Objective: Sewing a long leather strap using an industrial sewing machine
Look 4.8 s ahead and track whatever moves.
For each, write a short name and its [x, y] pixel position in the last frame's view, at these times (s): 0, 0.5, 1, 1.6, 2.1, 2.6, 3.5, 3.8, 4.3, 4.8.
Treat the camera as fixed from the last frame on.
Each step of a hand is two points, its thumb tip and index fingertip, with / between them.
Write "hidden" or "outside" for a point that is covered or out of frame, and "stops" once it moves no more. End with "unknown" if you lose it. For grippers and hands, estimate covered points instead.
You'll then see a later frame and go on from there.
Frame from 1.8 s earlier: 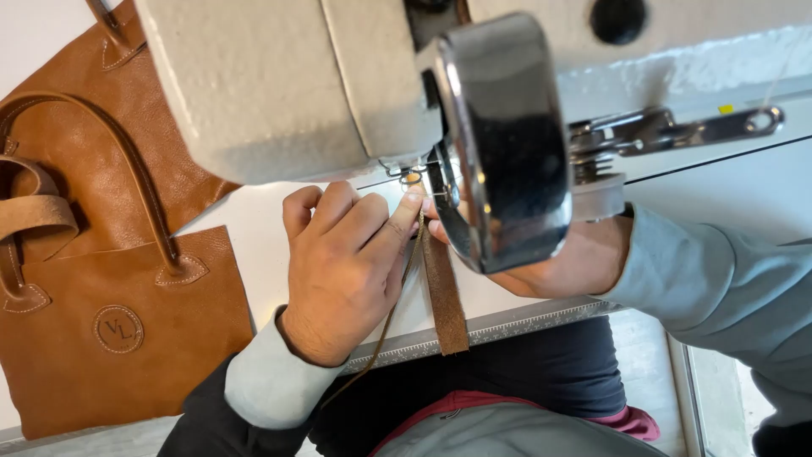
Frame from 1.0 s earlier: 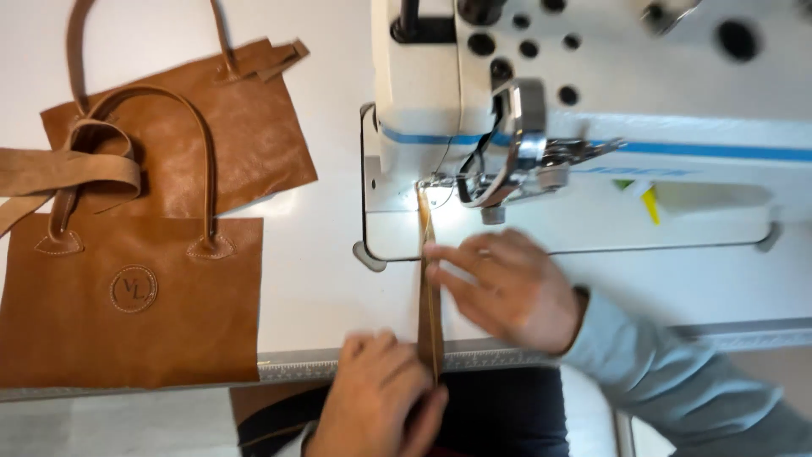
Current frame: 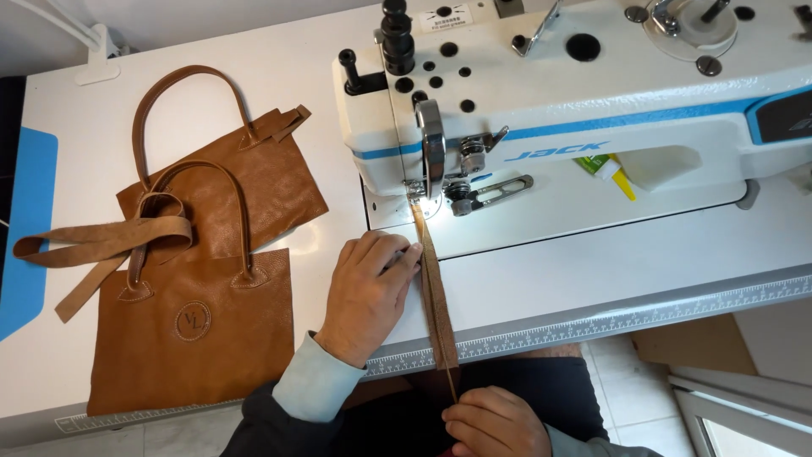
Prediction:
thin leather cord: [448, 371] [442, 366] [429, 343] [429, 334] [430, 339] [429, 342] [425, 340] [423, 339] [420, 334] [419, 328]
left hand: [414, 259]/[417, 250] [420, 253]/[431, 242] [416, 252]/[420, 245] [419, 253]/[422, 238] [418, 257]/[423, 245] [405, 243]/[417, 224] [409, 249]/[416, 221] [409, 251]/[416, 220] [406, 237]/[414, 216] [411, 238]/[418, 221]
right hand: [447, 447]/[447, 428] [439, 427]/[440, 424] [461, 256]/[444, 245] [454, 258]/[443, 249] [460, 256]/[421, 236] [456, 252]/[425, 235] [458, 248]/[422, 228] [458, 246]/[421, 225] [455, 250]/[422, 228] [447, 268]/[429, 253]

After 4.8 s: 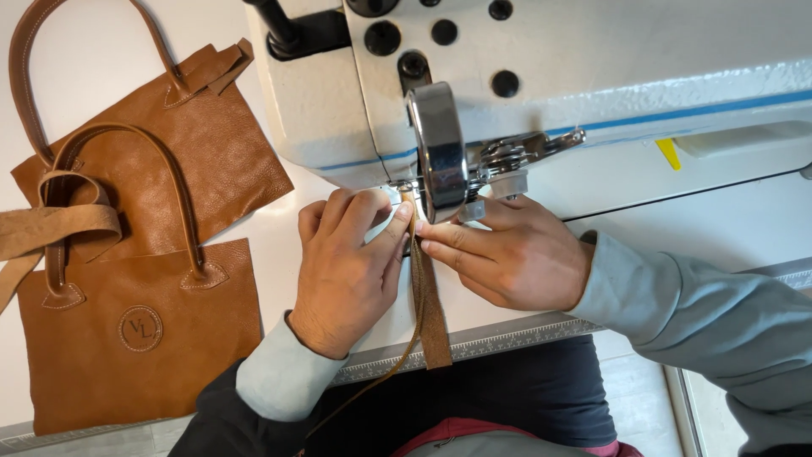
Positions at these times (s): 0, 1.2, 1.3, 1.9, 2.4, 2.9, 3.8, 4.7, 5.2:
thin leather cord: [414, 340] [411, 341] [412, 342] [407, 341] [404, 343] [401, 341] [395, 335] stops
left hand: [400, 226]/[409, 205] [402, 234]/[405, 230] [399, 239]/[403, 246] [398, 238]/[408, 219] [401, 237]/[408, 217] [396, 231]/[405, 206] [386, 219]/[404, 203] [405, 222]/[410, 211] [398, 227]/[400, 222]
right hand: [446, 261]/[424, 243] [467, 231]/[422, 223] [461, 235]/[414, 221] [455, 237]/[419, 223] [457, 232]/[415, 217] [457, 222]/[412, 207] [449, 253]/[426, 243] [445, 257]/[422, 245] [457, 231]/[416, 217]

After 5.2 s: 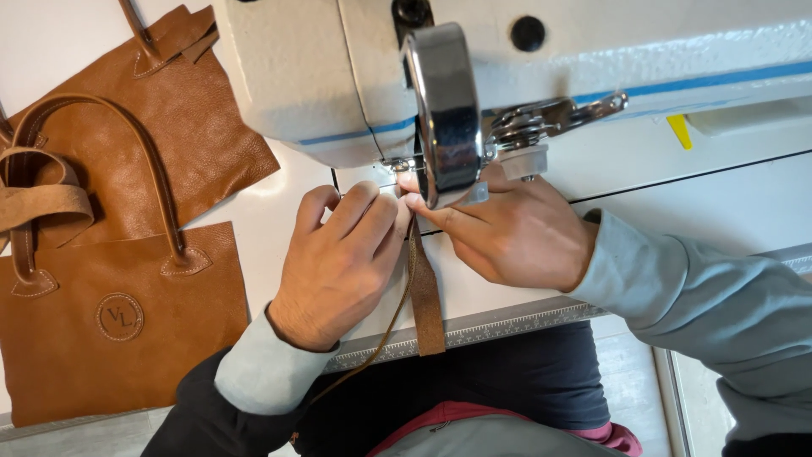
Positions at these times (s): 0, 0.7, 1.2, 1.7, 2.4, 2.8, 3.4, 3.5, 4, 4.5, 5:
thin leather cord: [392, 324] [391, 327] [388, 328] [385, 328] [384, 323] [385, 320] [381, 332] [380, 333] [381, 322] [383, 322] [379, 335]
left hand: [393, 212]/[395, 206] [396, 216]/[405, 199] [398, 219]/[403, 193] [400, 215]/[401, 190] [391, 220]/[403, 196] [378, 236]/[411, 194] [401, 225]/[407, 223] [399, 228]/[412, 221] [383, 232]/[406, 186] [384, 230]/[406, 196] [389, 250]/[406, 210]
right hand: [456, 216]/[413, 200] [447, 222]/[410, 199] [446, 216]/[405, 194] [444, 211]/[407, 188] [443, 241]/[419, 222] [442, 247]/[418, 230] [449, 215]/[410, 207] [454, 216]/[411, 204] [448, 220]/[413, 211] [447, 225]/[416, 204] [448, 220]/[414, 205]

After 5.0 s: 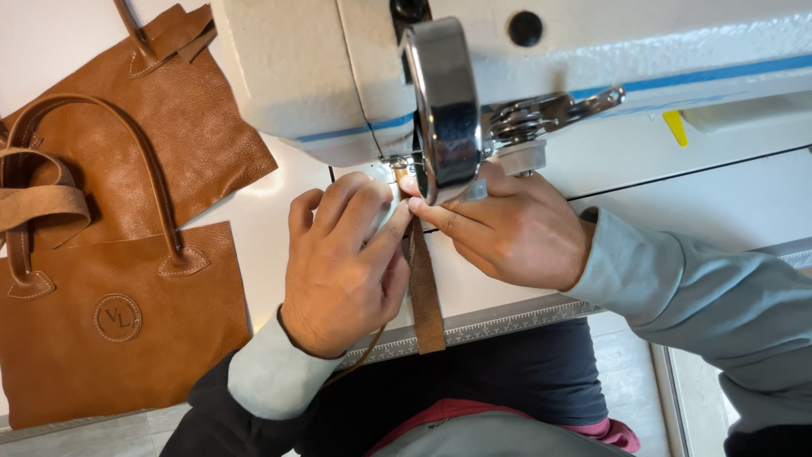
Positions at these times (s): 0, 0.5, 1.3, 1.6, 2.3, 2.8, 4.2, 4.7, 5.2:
thin leather cord: [381, 333] [382, 333] [381, 330] [380, 330] [385, 318] [387, 312] [382, 318] [381, 311] [381, 308]
left hand: [390, 248]/[406, 207] [390, 243]/[408, 202] [399, 232]/[400, 202] [400, 226]/[396, 196] [395, 219]/[403, 185] [379, 206]/[394, 182] [369, 208]/[396, 176] [373, 198]/[393, 171] [395, 195]/[403, 178]
right hand: [448, 217]/[414, 202] [448, 213]/[410, 198] [448, 201]/[401, 187] [445, 202]/[404, 183] [449, 221]/[428, 200] [450, 218]/[429, 198] [444, 221]/[410, 186] [445, 221]/[412, 183] [448, 240]/[425, 224]

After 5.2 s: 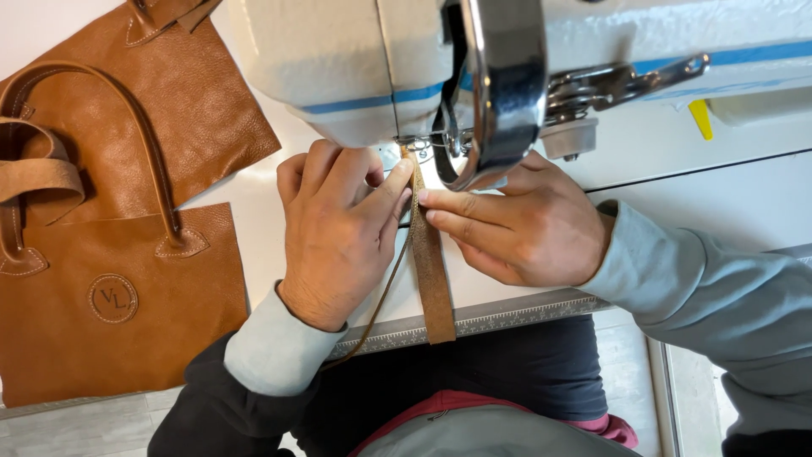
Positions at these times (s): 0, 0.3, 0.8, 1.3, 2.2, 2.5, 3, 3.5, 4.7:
brown leather strap: [429, 250] [429, 250] [449, 253] [449, 274] [434, 292] [437, 281] [435, 285] [428, 260] [439, 247]
thin leather cord: [383, 298] [404, 250] [501, 356] [567, 417] [219, 451] outside [379, 397] [400, 390] [437, 352]
left hand: [401, 180]/[410, 163] [417, 216]/[405, 208] outside outside outside unknown
right hand: [454, 230]/[431, 213] [462, 233]/[439, 214] [449, 244]/[447, 233] [463, 266]/[461, 251] [443, 270]/[440, 260] [448, 259]/[440, 254] [439, 281]/[439, 275] [449, 322]/[454, 311] [442, 332]/[437, 332]

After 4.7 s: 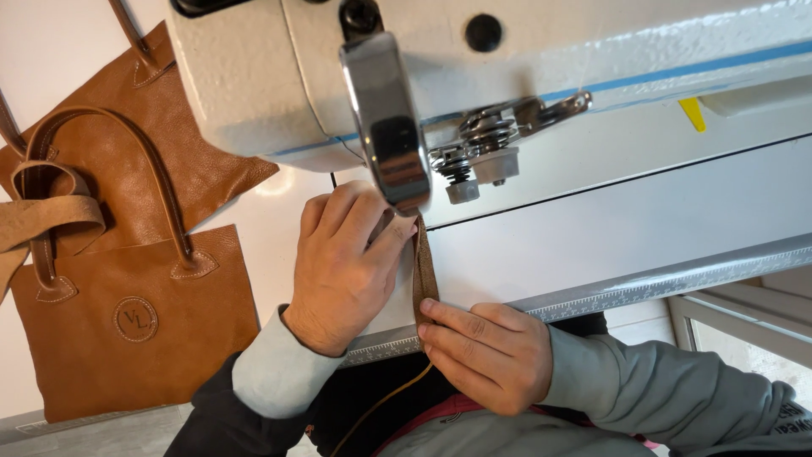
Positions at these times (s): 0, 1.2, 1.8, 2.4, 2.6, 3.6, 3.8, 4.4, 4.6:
brown leather strap: [424, 267] [410, 268] [416, 268] [414, 270] [413, 271] [419, 286] [420, 290] [412, 269] [411, 270]
thin leather cord: [425, 369] [408, 354] [409, 357] [408, 361] stops
left hand: [406, 214]/[403, 223] [377, 206]/[392, 184] [378, 211]/[400, 184] [378, 215]/[399, 187] [387, 213]/[398, 190] [391, 239]/[401, 226] [395, 233]/[401, 238] [374, 227]/[386, 232] [373, 227]/[385, 228]
right hand: [429, 350]/[426, 349] [450, 205]/[476, 233] [443, 207]/[460, 222] [432, 220]/[441, 216] [433, 228]/[416, 205] [447, 220]/[476, 226] [449, 217]/[404, 190] [449, 211]/[402, 190] [452, 210]/[403, 191]

